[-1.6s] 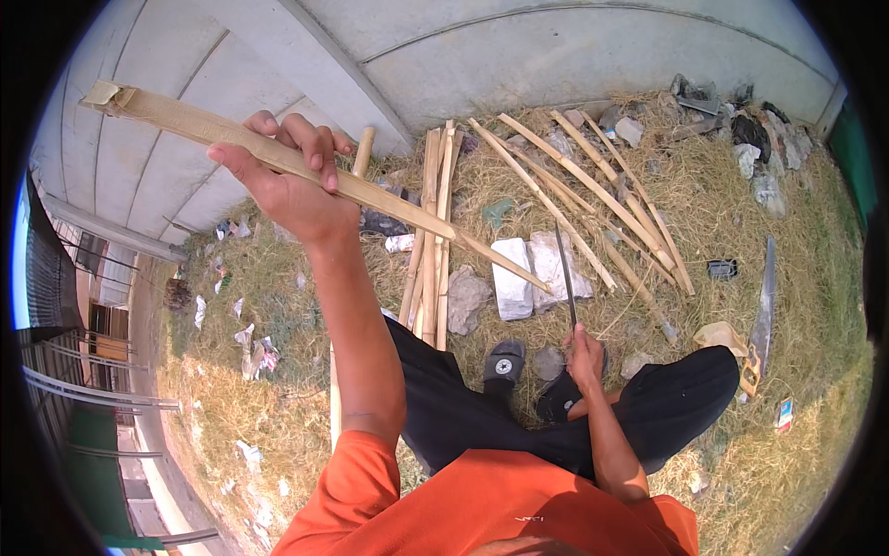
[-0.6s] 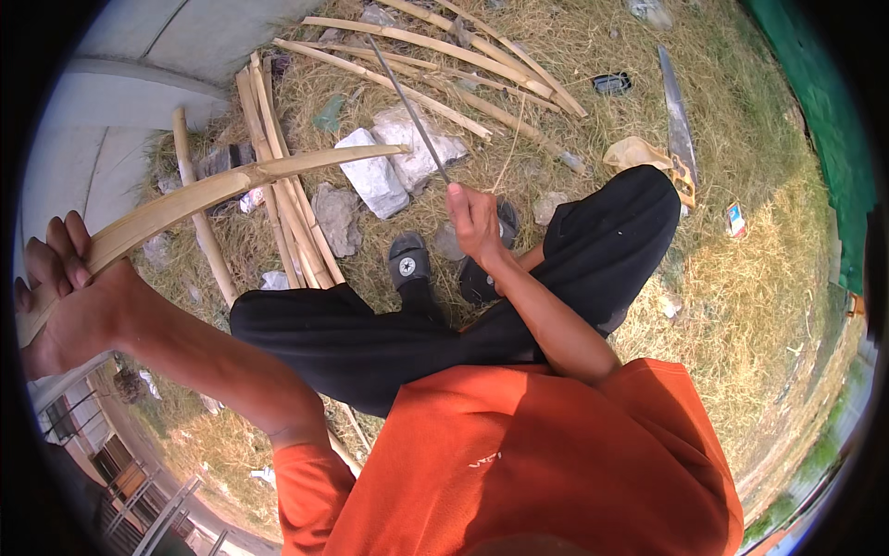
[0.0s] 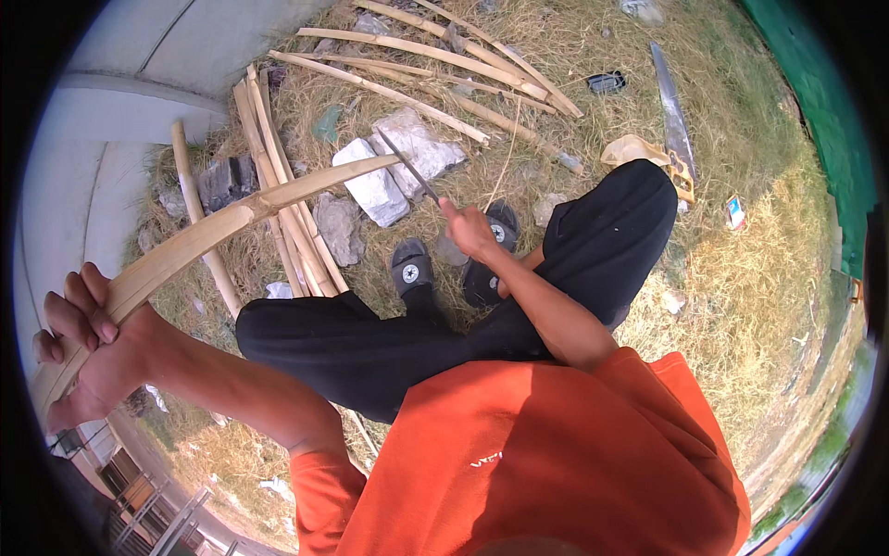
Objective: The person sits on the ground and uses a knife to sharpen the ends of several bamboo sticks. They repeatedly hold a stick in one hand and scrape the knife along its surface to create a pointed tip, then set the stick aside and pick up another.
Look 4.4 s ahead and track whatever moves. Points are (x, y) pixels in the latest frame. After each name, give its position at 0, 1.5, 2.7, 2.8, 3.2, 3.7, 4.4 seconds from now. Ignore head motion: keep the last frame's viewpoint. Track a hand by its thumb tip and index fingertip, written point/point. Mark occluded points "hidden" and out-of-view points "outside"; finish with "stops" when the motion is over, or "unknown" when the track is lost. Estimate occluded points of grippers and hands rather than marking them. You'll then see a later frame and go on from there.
split bamboo stick: (208, 232) (196, 214) (188, 140) (188, 141) (202, 161) (204, 178) (199, 170)
long knife with wooden handle: (410, 168) (415, 166) (420, 140) (407, 145) (417, 160) stops
right hand: (443, 201)/(453, 231) (436, 197)/(447, 219) (445, 185)/(452, 214) (439, 186)/(448, 214) (446, 192)/(458, 217) stops

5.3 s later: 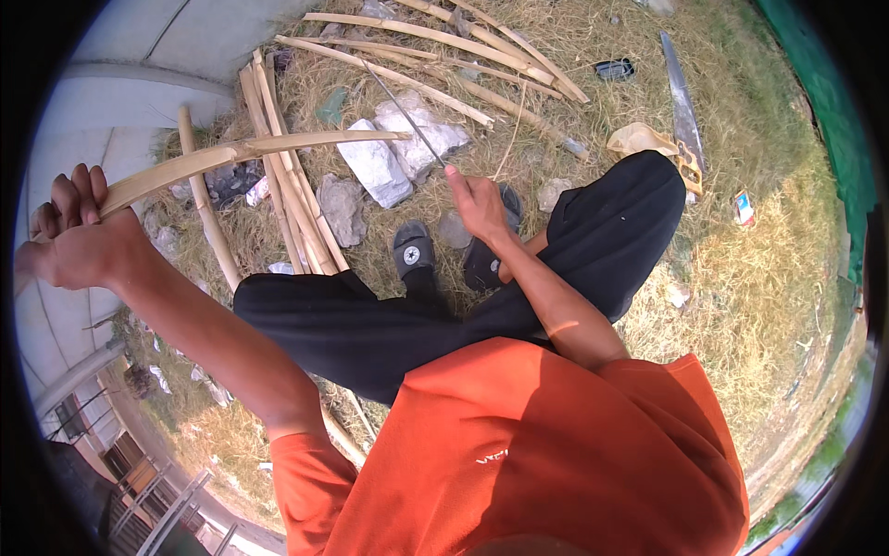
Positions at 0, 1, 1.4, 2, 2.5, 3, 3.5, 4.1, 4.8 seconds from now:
split bamboo stick: (187, 165) (174, 180) (171, 185) (144, 179) (90, 157) (123, 105) (158, 87) (190, 68) (152, 68)
long knife with wooden handle: (408, 120) (426, 124) (393, 71) (333, 176) (339, 147) (388, 58) (367, 100) (359, 86) (449, 58)
right hand: (447, 180)/(464, 204) (454, 171)/(459, 207) (419, 158)/(412, 195) (436, 268)/(437, 285) (428, 233)/(442, 257) (475, 187)/(424, 253) (447, 142)/(421, 220) (437, 132)/(439, 210) (493, 159)/(480, 198)

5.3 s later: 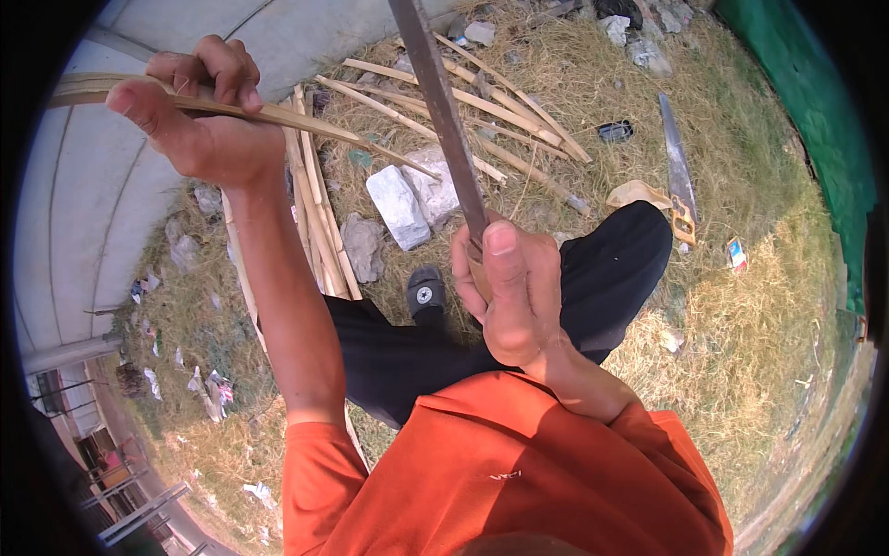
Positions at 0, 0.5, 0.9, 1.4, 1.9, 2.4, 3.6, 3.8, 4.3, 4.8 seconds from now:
split bamboo stick: (278, 117) (280, 106) (277, 117) (286, 117) (278, 139) (281, 123) (263, 146) (263, 180) (268, 189) (264, 157)
long knife with wooden handle: (447, 122) (403, 123) (449, 128) (415, 141) (374, 146) (377, 173) (422, 137) (396, 160) (338, 187) (381, 176)
left hand: (103, 118)/(208, 74) (121, 94)/(212, 69) (103, 122)/(197, 88) (98, 142)/(204, 80) (90, 201)/(173, 135) (102, 128)/(199, 88) (93, 219)/(166, 149) (94, 275)/(158, 207) (95, 261)/(161, 212) (128, 119)/(193, 164)
right hand: (495, 221)/(462, 280) (449, 238)/(453, 273) (499, 221)/(493, 265) (473, 228)/(464, 284) (435, 248)/(439, 293) (436, 255)/(444, 287) (471, 222)/(460, 265) (455, 246)/(451, 285) (428, 303)/(429, 326) (442, 269)/(449, 301)

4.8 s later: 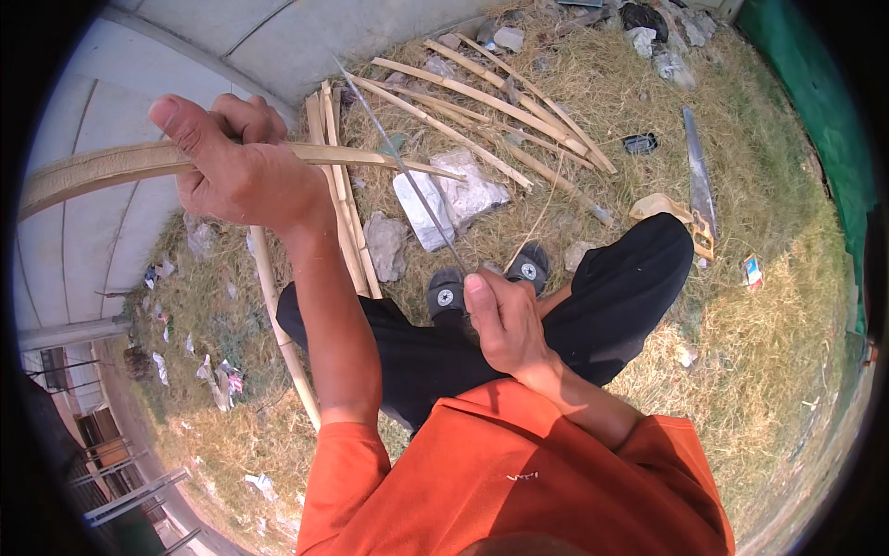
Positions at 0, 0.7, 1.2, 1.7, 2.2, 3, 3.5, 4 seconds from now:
split bamboo stick: (299, 153) (413, 132) (532, 74) (395, 102) (272, 104) (333, 148) (337, 144) (332, 153)
long knife with wooden handle: (410, 178) (557, 104) (563, 19) (442, 50) (547, 93) (479, 203) (473, 195) (467, 180)
left hand: (155, 106)/(223, 157) (211, 211)/(240, 170) (382, 179)/(412, 170) (366, 59)/(405, 63) (142, 99)/(203, 58) (171, 100)/(227, 114) (165, 111)/(225, 121) (168, 109)/(217, 119)
right hand: (469, 273)/(474, 305) (478, 169)/(474, 179) (527, 82)/(531, 91) (469, 161)/(470, 139) (554, 178)/(513, 191) (497, 233)/(502, 256) (496, 224)/(503, 255) (491, 216)/(497, 239)

